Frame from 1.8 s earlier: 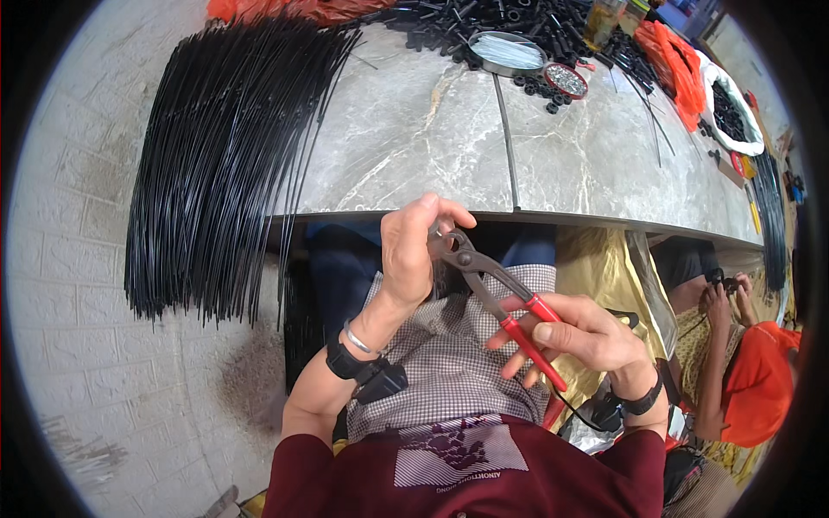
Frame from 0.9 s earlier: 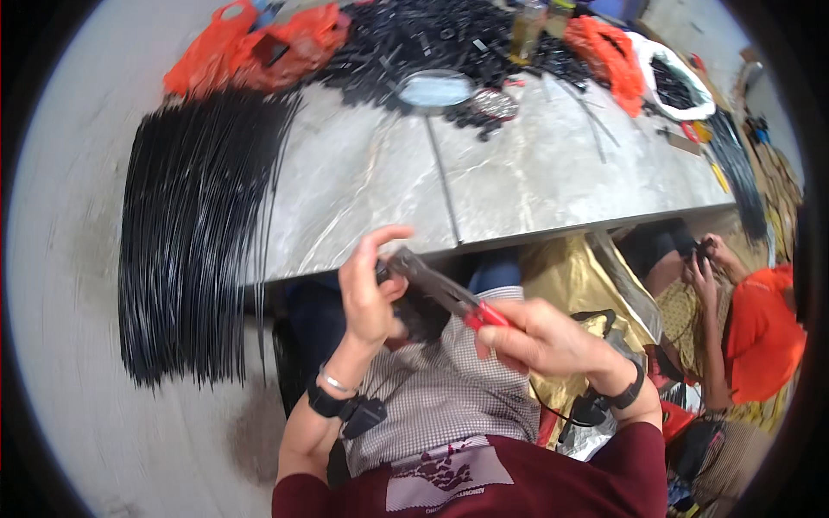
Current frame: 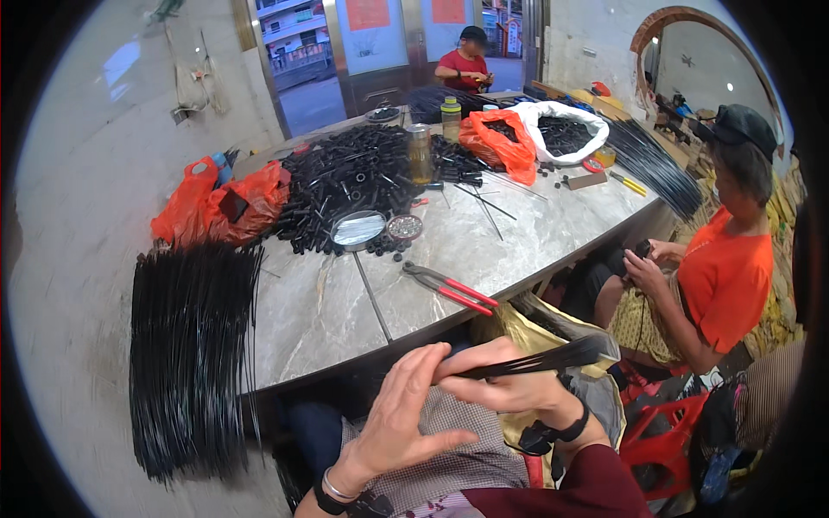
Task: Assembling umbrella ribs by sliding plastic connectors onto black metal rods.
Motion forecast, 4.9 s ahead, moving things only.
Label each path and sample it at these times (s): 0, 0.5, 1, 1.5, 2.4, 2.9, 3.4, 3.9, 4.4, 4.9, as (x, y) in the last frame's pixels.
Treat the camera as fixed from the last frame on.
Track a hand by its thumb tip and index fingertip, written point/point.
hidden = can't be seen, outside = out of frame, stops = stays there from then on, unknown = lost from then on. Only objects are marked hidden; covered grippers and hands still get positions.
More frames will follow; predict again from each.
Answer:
bundle of black ribs with connector: (518, 364) (391, 423) (343, 460) (336, 503) hidden hidden hidden hidden hidden hidden
left hand: (478, 438)/(449, 352) (374, 455)/(360, 439) (348, 489)/(335, 489) (355, 514)/(337, 512) outside outside outside outside (276, 418)/(246, 396) (214, 360)/(202, 359)
right hand: (449, 388)/(441, 375) (408, 427)/(388, 406) (388, 415)/(381, 411) (413, 401)/(406, 400) (404, 405)/(395, 406) (406, 405)/(396, 408) (410, 407)/(401, 410) (413, 406)/(405, 409) (386, 406)/(377, 408) (402, 398)/(395, 400)

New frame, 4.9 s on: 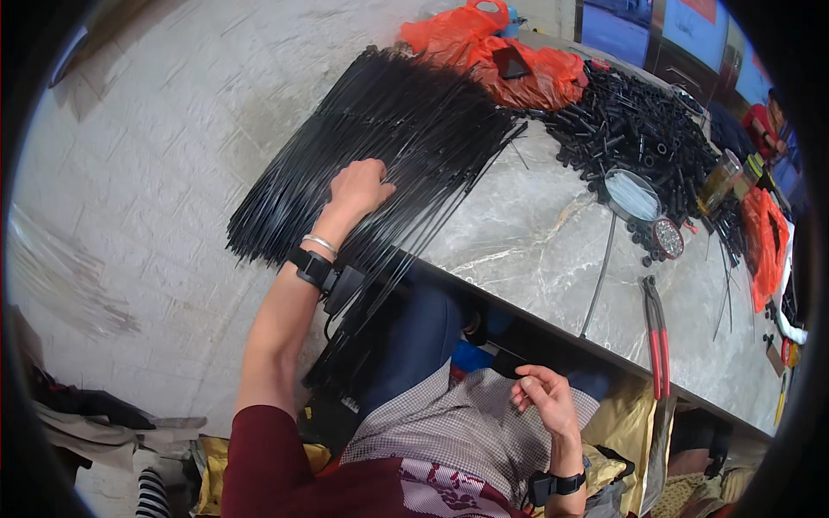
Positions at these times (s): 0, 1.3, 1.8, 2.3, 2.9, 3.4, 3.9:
bunch of loose black umbrella ribs: hidden hidden (393, 177) (411, 194) (439, 226) (460, 239) (463, 240)
left hand: (391, 189)/(378, 179) (388, 182)/(375, 177) (399, 166)/(389, 173) (412, 185)/(421, 186) (445, 205)/(444, 215) (458, 215)/(451, 225) (464, 216)/(451, 227)
right hand: (525, 378)/(517, 372) (538, 389)/(533, 382) (528, 343)/(518, 333) (401, 210)/(393, 224) (430, 230)/(424, 239) (455, 243)/(447, 252) (460, 241)/(450, 253)

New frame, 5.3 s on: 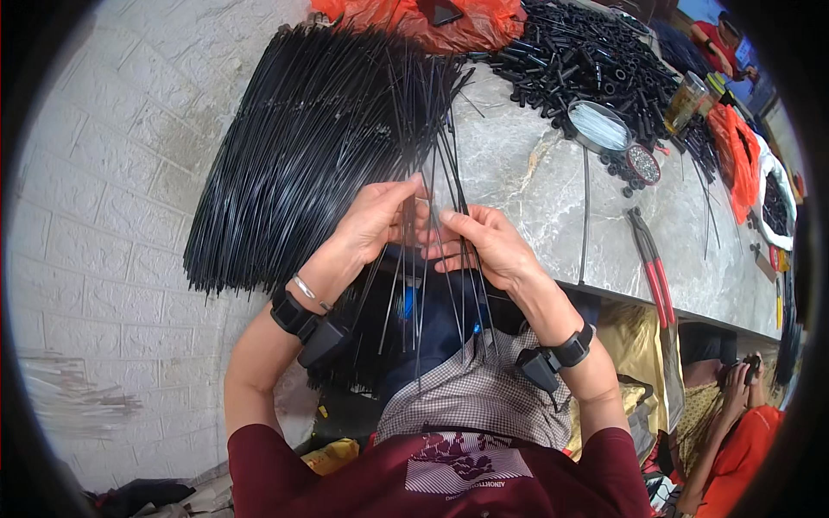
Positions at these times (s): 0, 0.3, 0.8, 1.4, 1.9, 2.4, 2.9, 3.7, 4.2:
bunch of loose black umbrella ribs: (438, 207) (439, 211) (446, 209) (457, 194) (399, 197) (450, 172) (552, 240) (595, 246) hidden
left hand: (419, 178)/(425, 196) (409, 181)/(423, 195) (427, 187)/(426, 191) (371, 169)/(367, 161) (385, 185)/(345, 137) (333, 183)/(332, 188) (327, 149)/(319, 131) (537, 216)/(531, 207) (593, 265)/(593, 278)
right hand: (445, 210)/(437, 225) (442, 216)/(440, 226) (446, 213)/(446, 217) (461, 200)/(455, 205) (392, 202)/(385, 207) (438, 224)/(425, 228) (523, 290)/(497, 288) (550, 296)/(539, 280) (559, 332)/(533, 316)

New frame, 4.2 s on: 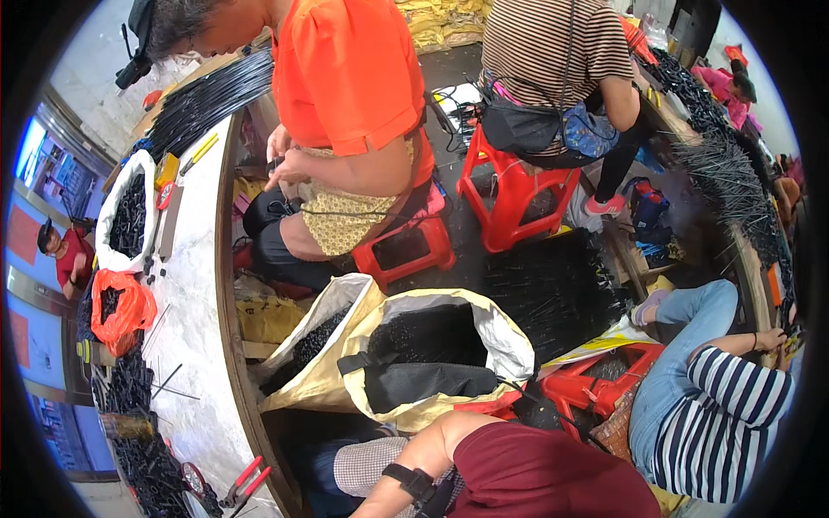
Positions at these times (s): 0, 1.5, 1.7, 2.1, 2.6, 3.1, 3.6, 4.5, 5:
black sling bag: (427, 383) (427, 383) (427, 383) (427, 383) (392, 400) (417, 373) (383, 368) outside (493, 492)
right hand: outside (438, 406)/(402, 363) (436, 404)/(391, 376) (432, 391)/(391, 378) (434, 402)/(389, 384) (457, 373)/(423, 364) (435, 344)/(405, 344) outside (612, 493)/outside

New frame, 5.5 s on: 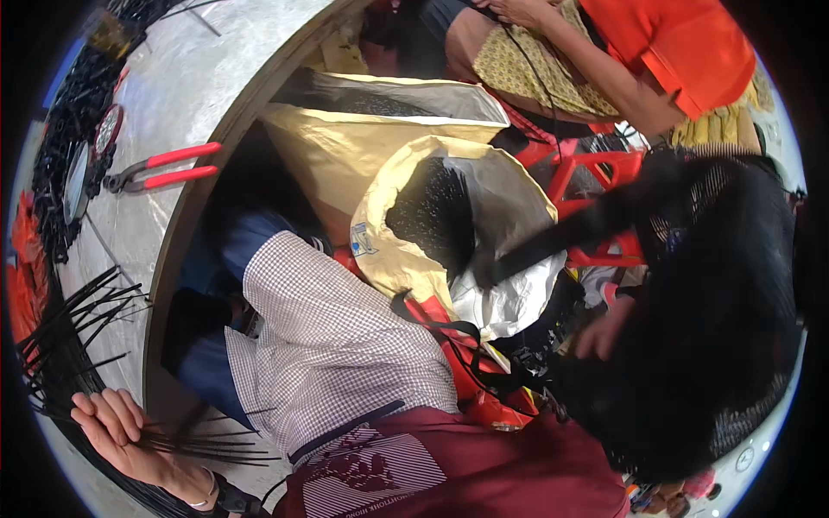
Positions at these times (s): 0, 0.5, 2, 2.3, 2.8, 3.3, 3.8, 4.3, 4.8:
bunch of loose black umbrella ribs: (88, 417) hidden hidden (85, 436) (56, 413) (50, 348) (50, 348) (51, 327) (60, 394)
black sling bag: (700, 330) (517, 278) (471, 258) hidden hidden hidden hidden hidden hidden
left hand: (78, 413)/(87, 400) (85, 438)/(110, 441) unknown
right hand: (650, 352)/(620, 325) (518, 318)/(509, 245) (386, 217)/(385, 187) (187, 434)/(152, 387) (163, 445)/(156, 435) (147, 380)/(156, 383) (139, 381)/(138, 379) (139, 387)/(136, 383) (153, 432)/(143, 413)

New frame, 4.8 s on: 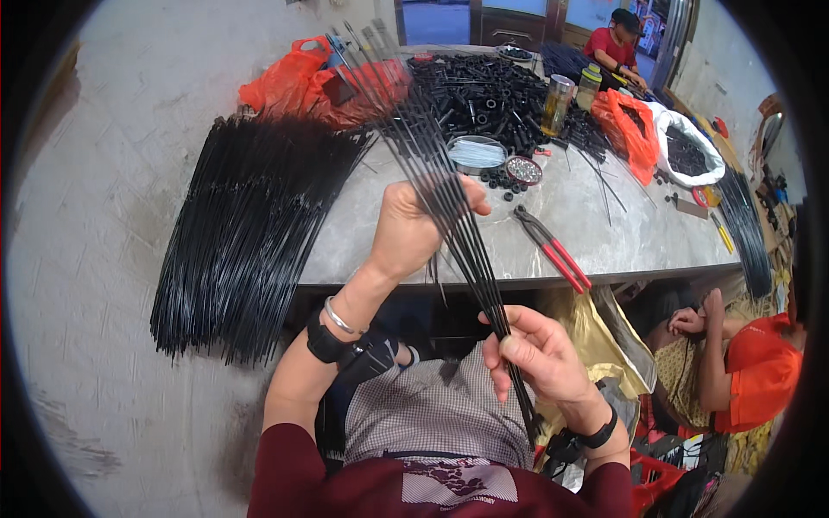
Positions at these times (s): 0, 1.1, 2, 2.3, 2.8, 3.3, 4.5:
bunch of loose black umbrella ribs: (456, 227) (503, 225) (533, 226) (437, 268) (428, 273) (442, 287) (446, 287)
left hand: (478, 203)/(477, 168) (525, 200)/(538, 194) (489, 252)/(503, 250) (447, 256)/(467, 222) (446, 316)/(459, 290) (455, 305)/(486, 293) (448, 306)/(484, 301)
right hand: (508, 336)/(483, 320) (501, 324)/(481, 324) (524, 355)/(515, 357) (447, 322)/(439, 327) (433, 323)/(424, 320) (472, 338)/(474, 333) (464, 208)/(465, 193)

